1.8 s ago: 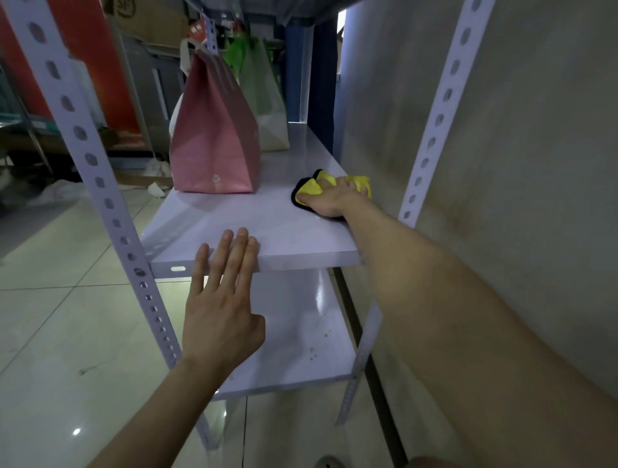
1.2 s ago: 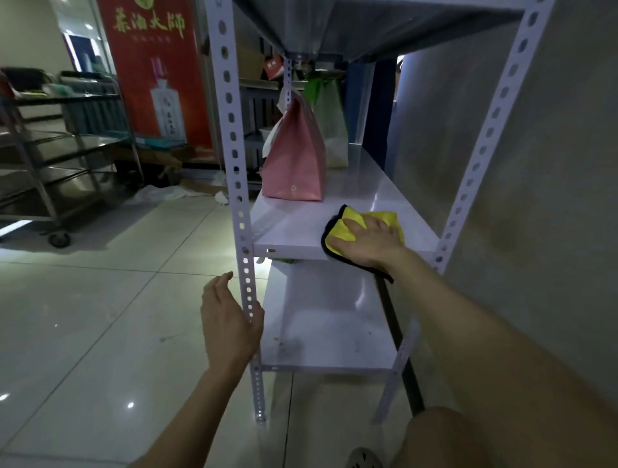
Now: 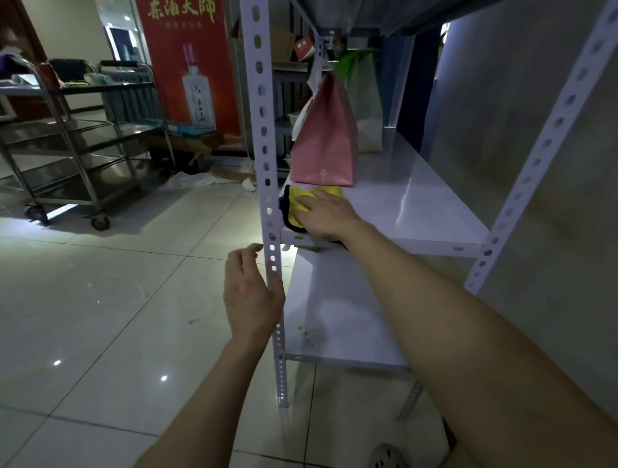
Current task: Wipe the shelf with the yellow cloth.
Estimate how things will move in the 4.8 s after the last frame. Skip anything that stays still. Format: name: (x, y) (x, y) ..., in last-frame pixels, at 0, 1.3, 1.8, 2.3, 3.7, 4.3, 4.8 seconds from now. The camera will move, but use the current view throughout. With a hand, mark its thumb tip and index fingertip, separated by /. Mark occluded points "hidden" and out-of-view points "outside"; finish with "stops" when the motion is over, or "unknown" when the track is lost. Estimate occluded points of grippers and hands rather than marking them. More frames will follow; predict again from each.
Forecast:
yellow cloth with black trim: (311, 206) (424, 204) (421, 238) (337, 331) (322, 333) (303, 310) (382, 337)
left hand: (272, 273)/(259, 248) (313, 272)/(320, 219) (325, 319)/(335, 301) (273, 331)/(259, 323) (282, 284)/(268, 266) (281, 285)/(268, 263) (307, 318)/(292, 334)
right hand: (298, 210)/(298, 204) (406, 196)/(413, 190) (399, 256)/(400, 228) (332, 336)/(335, 316) (311, 349)/(314, 331) (284, 330)/(284, 311) (370, 351)/(373, 332)

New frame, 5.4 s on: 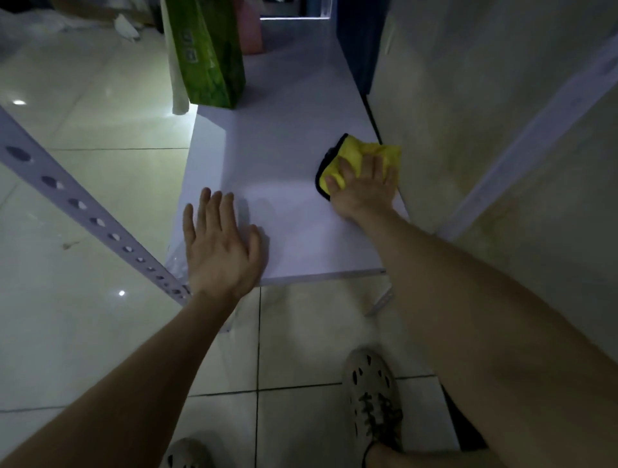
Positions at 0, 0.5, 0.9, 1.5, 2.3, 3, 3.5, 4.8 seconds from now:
yellow cloth with black trim: (359, 166) (360, 161) (287, 203) (197, 219) (259, 230) (206, 217) (340, 244) outside
left hand: (253, 222)/(227, 198) (249, 226)/(215, 193) (252, 280)/(238, 239) (124, 209)/(76, 176) (125, 204)/(87, 185) (123, 205)/(86, 179) (125, 233)/(74, 192) unknown
right hand: (329, 179)/(341, 160) (342, 172)/(352, 155) (283, 229)/(285, 206) (190, 241)/(188, 223) (256, 249)/(254, 230) (191, 247)/(184, 227) (345, 268)/(332, 233) outside

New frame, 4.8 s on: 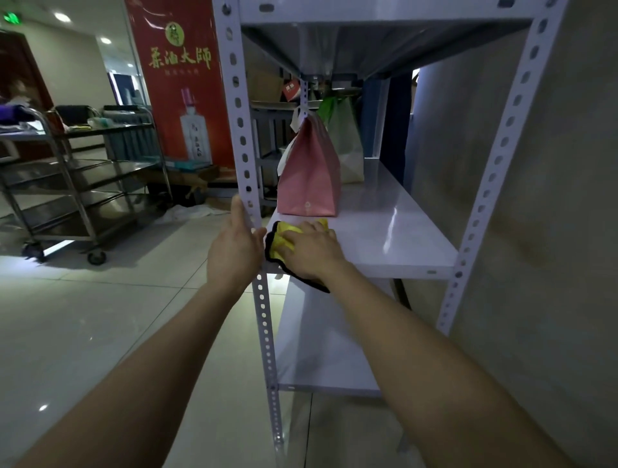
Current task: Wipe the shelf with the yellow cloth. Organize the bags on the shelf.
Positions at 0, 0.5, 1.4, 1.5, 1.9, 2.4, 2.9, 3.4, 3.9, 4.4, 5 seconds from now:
yellow cloth with black trim: (295, 244) (356, 247) (337, 366) (337, 353) (352, 370) stops
left hand: (260, 227)/(241, 200) (260, 230)/(239, 199) (292, 351)/(290, 337) (286, 358)/(283, 343) (288, 366)/(284, 352) (284, 400)/(277, 376) outside outside/(181, 458) outside/(91, 465) outside outside
right hand: (284, 249)/(284, 241) (345, 257)/(346, 244) (339, 388)/(334, 363) (341, 379)/(336, 352) (346, 399)/(342, 359) (326, 418)/(324, 367) outside/(277, 440) (231, 453)/(234, 412) (165, 413)/(178, 392) outside (58, 78)/(99, 82)

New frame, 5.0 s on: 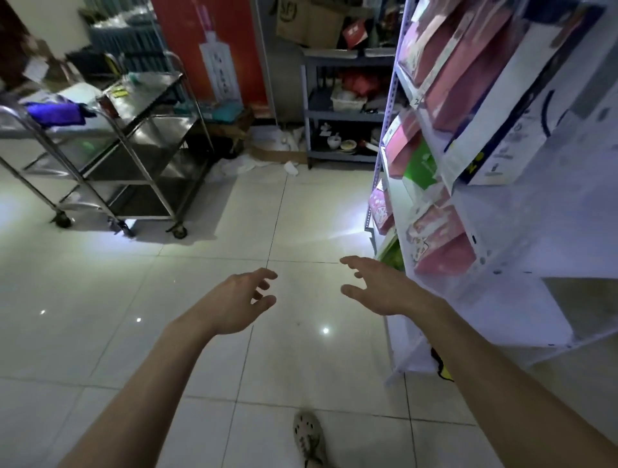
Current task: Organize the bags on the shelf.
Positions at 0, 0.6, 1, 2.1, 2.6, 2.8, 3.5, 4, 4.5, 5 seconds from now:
green pizza bag marked 14: hidden hidden outside outside outside outside outside (456, 137) (489, 161) (490, 150)
dark blue bag with long receipt: (523, 104) (523, 104) (523, 104) (523, 104) (523, 104) (523, 104) (523, 104) (523, 104) (519, 112) (505, 101)
left hand: (274, 295)/(276, 274) (256, 152)/(264, 140) (312, 107)/(324, 100) outside outside outside (349, 30)/(338, 4) (416, 105)/(430, 100) (458, 140)/(480, 134) (450, 122)/(473, 117)
right hand: (342, 287)/(342, 258) (310, 163)/(322, 147) (351, 120)/(373, 107) outside outside outside (358, 72)/(351, 61) (376, 207)/(380, 194) (404, 222)/(407, 206) (412, 210)/(413, 196)

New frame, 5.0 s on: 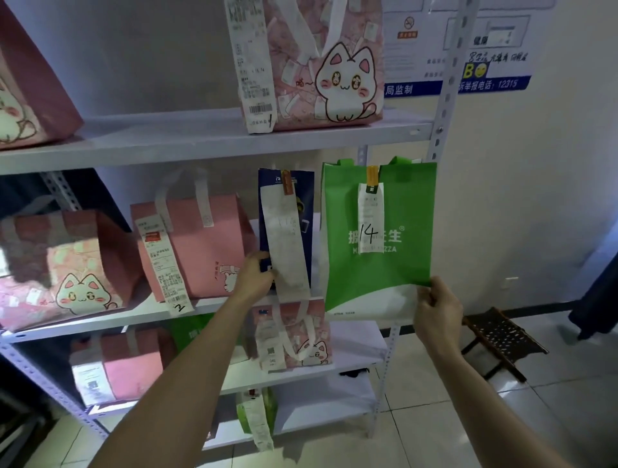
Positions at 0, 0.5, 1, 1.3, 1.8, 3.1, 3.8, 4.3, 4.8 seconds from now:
green pizza bag marked 14: (378, 241) (343, 232) (342, 216) (340, 229) (338, 228) (346, 225) stops
dark blue bag with long receipt: (287, 232) (256, 236) stops
pink cat bag marked 1: (309, 63) (309, 63) (309, 63) (309, 63) (309, 63) (309, 49) (179, 56) (138, 56) (138, 56)
pink cat bag marked 3: (31, 87) (31, 87) (31, 87) (31, 87) (31, 87) (31, 87) (31, 87) (31, 87) (1, 79)
left hand: (274, 271)/(271, 256) (246, 277)/(240, 259) (333, 275)/(311, 239) (333, 280)/(310, 251) (329, 284)/(310, 253) (262, 124)/(259, 93) (157, 127)/(138, 101) outside outside
right hand: (428, 293)/(416, 291) (392, 280)/(381, 274) (391, 258)/(379, 255) (383, 265)/(376, 260) (371, 273)/(377, 253) (355, 101)/(380, 84) (231, 123)/(253, 90) (60, 62)/(77, 37) (10, 114)/(45, 98)

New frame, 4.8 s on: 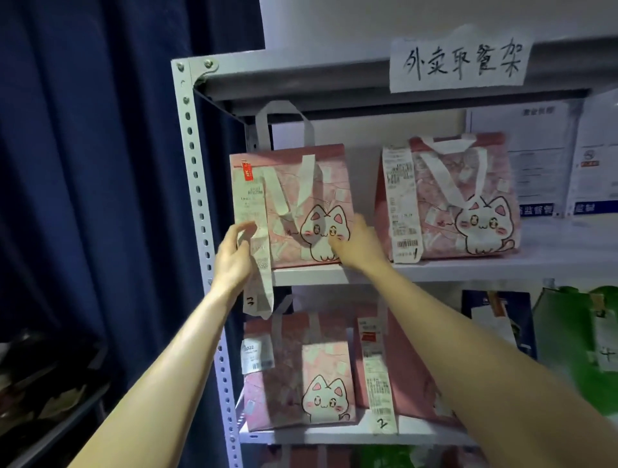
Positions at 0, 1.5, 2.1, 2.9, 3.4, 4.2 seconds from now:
pink cat bag marked 1: (449, 198) (449, 198) (449, 198) (448, 197) (293, 206) (296, 222)
pink cat bag marked 3: (293, 207) outside (561, 193) (571, 199) stops
left hand: (243, 248)/(256, 225) (603, 227)/outside (572, 233)/(579, 208) (403, 234)/(384, 202) (245, 234)/(254, 222) (317, 347)/(323, 338)
right hand: (335, 237)/(351, 224) outside outside (462, 236)/(498, 196) (310, 251)/(342, 206) (398, 331)/(398, 312)

